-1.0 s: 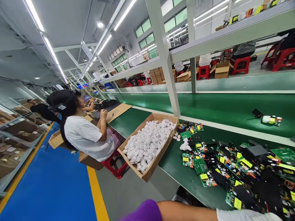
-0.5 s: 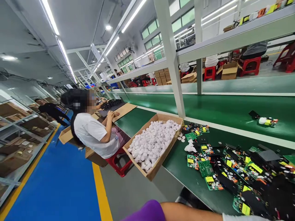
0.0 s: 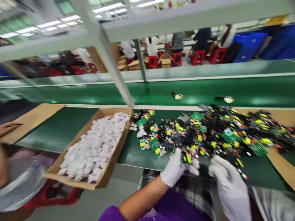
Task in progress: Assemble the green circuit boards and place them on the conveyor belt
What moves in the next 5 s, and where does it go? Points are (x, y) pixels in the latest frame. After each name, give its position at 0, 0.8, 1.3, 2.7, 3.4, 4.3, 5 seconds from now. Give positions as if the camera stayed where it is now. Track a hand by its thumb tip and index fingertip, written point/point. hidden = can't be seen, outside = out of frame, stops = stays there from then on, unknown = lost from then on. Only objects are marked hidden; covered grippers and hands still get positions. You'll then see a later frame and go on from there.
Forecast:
green circuit board with black flap and white cap: (187, 157) (189, 143) (195, 148) (197, 157) (198, 153) (195, 155) (196, 155)
left hand: (178, 148)/(197, 155) (185, 146)/(192, 152) (191, 150)/(190, 148) (196, 146)/(194, 169) (195, 151)/(196, 164) (193, 145)/(194, 155) (192, 148)/(196, 159)

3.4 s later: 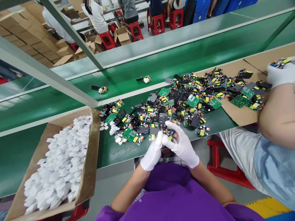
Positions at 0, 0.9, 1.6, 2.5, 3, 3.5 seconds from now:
green circuit board with black flap and white cap: (166, 131) (163, 134) (164, 134) (164, 135) (164, 136) (162, 138)
left hand: (162, 131)/(167, 141) (159, 126)/(164, 134) (159, 129)/(165, 137) (160, 130)/(160, 143) (159, 130)/(163, 139) (156, 132)/(160, 141)
right hand: (162, 142)/(165, 125) (161, 142)/(164, 128) (161, 142)/(163, 127) (159, 143)/(162, 128) (159, 142)/(160, 132) (157, 149)/(157, 128)

